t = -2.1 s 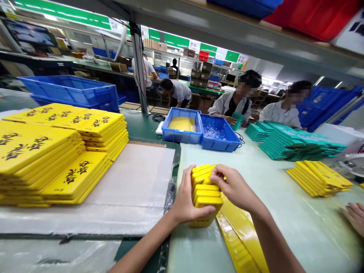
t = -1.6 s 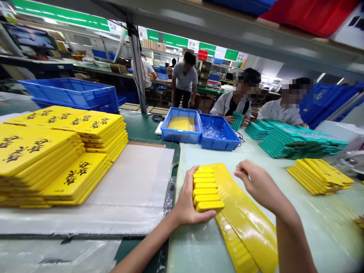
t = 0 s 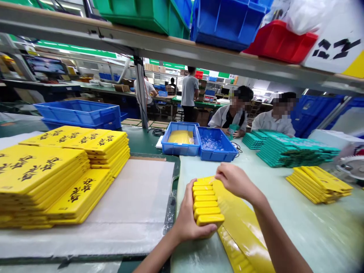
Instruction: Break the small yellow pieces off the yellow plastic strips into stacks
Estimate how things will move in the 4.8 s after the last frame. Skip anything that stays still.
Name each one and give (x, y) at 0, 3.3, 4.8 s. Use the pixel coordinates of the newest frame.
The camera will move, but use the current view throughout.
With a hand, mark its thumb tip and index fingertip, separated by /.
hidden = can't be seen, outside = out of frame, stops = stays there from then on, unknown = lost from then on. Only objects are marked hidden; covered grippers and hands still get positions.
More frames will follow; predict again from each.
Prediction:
stack of yellow plastic cases: (207, 205) (279, 194) (279, 194)
stack of yellow plastic cases: (81, 196) (81, 196) (95, 207)
left hand: (216, 227)/(196, 180) (272, 187)/(264, 183) (106, 193)/(104, 195)
right hand: (217, 175)/(217, 180) (295, 180)/(290, 177) (83, 198)/(87, 200)

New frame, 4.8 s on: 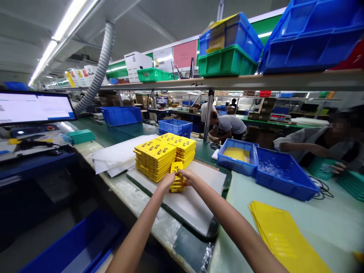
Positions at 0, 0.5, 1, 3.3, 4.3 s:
stack of yellow plastic cases: (177, 177) (239, 214) (257, 212) (262, 224) hidden
left hand: (182, 172)/(180, 174) (228, 220)/(234, 195) unknown
right hand: (173, 169)/(173, 172) (236, 199)/(230, 208) (246, 224)/(252, 195) (250, 237)/(261, 198) (284, 241)/(280, 225)

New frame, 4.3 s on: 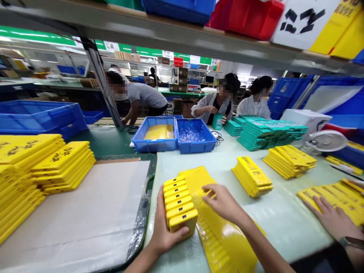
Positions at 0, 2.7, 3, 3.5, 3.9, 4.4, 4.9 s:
small yellow strip: hidden hidden hidden (177, 196) (180, 199) (188, 178) (173, 193)
right hand: (202, 204)/(199, 192) (205, 195)/(203, 197) (202, 183)/(206, 184) (175, 179)/(180, 184) (178, 182)/(179, 188) (183, 180)/(187, 182) (176, 186)/(182, 181)

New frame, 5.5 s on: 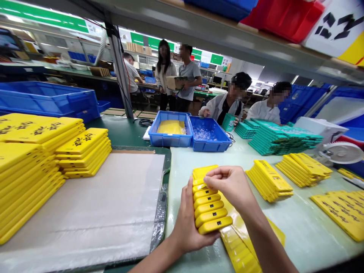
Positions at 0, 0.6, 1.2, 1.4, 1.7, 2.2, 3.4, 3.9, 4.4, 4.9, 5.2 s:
stack of yellow plastic cases: (210, 209) (209, 205) (207, 203) (208, 204) (208, 202) (208, 201) (208, 202) (209, 203) stops
small yellow strip: hidden hidden hidden hidden hidden hidden hidden hidden (227, 181) (205, 196) (203, 198)
left hand: (219, 233)/(190, 180) (219, 231)/(191, 179) (217, 227)/(190, 178) (216, 227)/(187, 177) (215, 227)/(189, 178) (215, 225)/(190, 178) (216, 227)/(189, 178) (218, 230)/(188, 178) (219, 232)/(190, 179) stops
right hand: (206, 180)/(206, 179) (208, 172)/(209, 176) (205, 167)/(209, 182) (200, 172)/(209, 182) (220, 177)/(224, 185) (219, 193)/(218, 191) (217, 193)/(218, 188) (217, 191)/(217, 190) (233, 176)/(231, 178) (212, 184)/(210, 185) (211, 185)/(205, 186)

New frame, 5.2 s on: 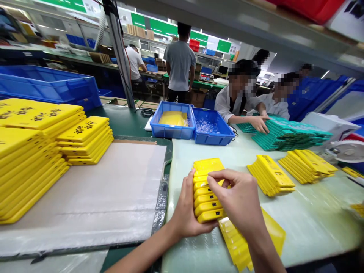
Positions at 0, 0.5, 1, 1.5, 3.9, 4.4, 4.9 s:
small yellow strip: hidden hidden (235, 168) (206, 198) hidden hidden hidden
right hand: (212, 178)/(206, 179) (214, 180)/(211, 181) (243, 169)/(244, 168) (213, 187)/(210, 189) (224, 178)/(225, 180) (216, 191)/(220, 186) (211, 193)/(212, 188)

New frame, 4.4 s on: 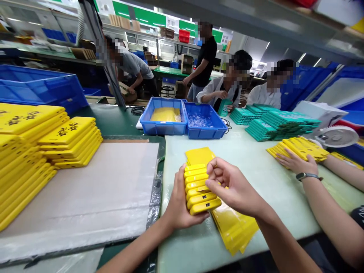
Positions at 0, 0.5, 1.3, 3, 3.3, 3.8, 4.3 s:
yellow sheet of peel-off strips: (226, 209) (226, 209) (226, 209) (226, 209) (227, 185) (227, 182) (223, 190)
left hand: (209, 213)/(184, 166) (208, 215)/(184, 167) (208, 212)/(184, 166) (208, 207)/(180, 164) (209, 200)/(181, 160) (208, 198)/(181, 159) (208, 201)/(180, 161)
right hand: (205, 185)/(208, 179) (200, 186)/(200, 181) (222, 170)/(224, 165) (250, 189)/(249, 189) (249, 202)/(249, 193) (254, 191)/(250, 188) (219, 175)/(224, 172)

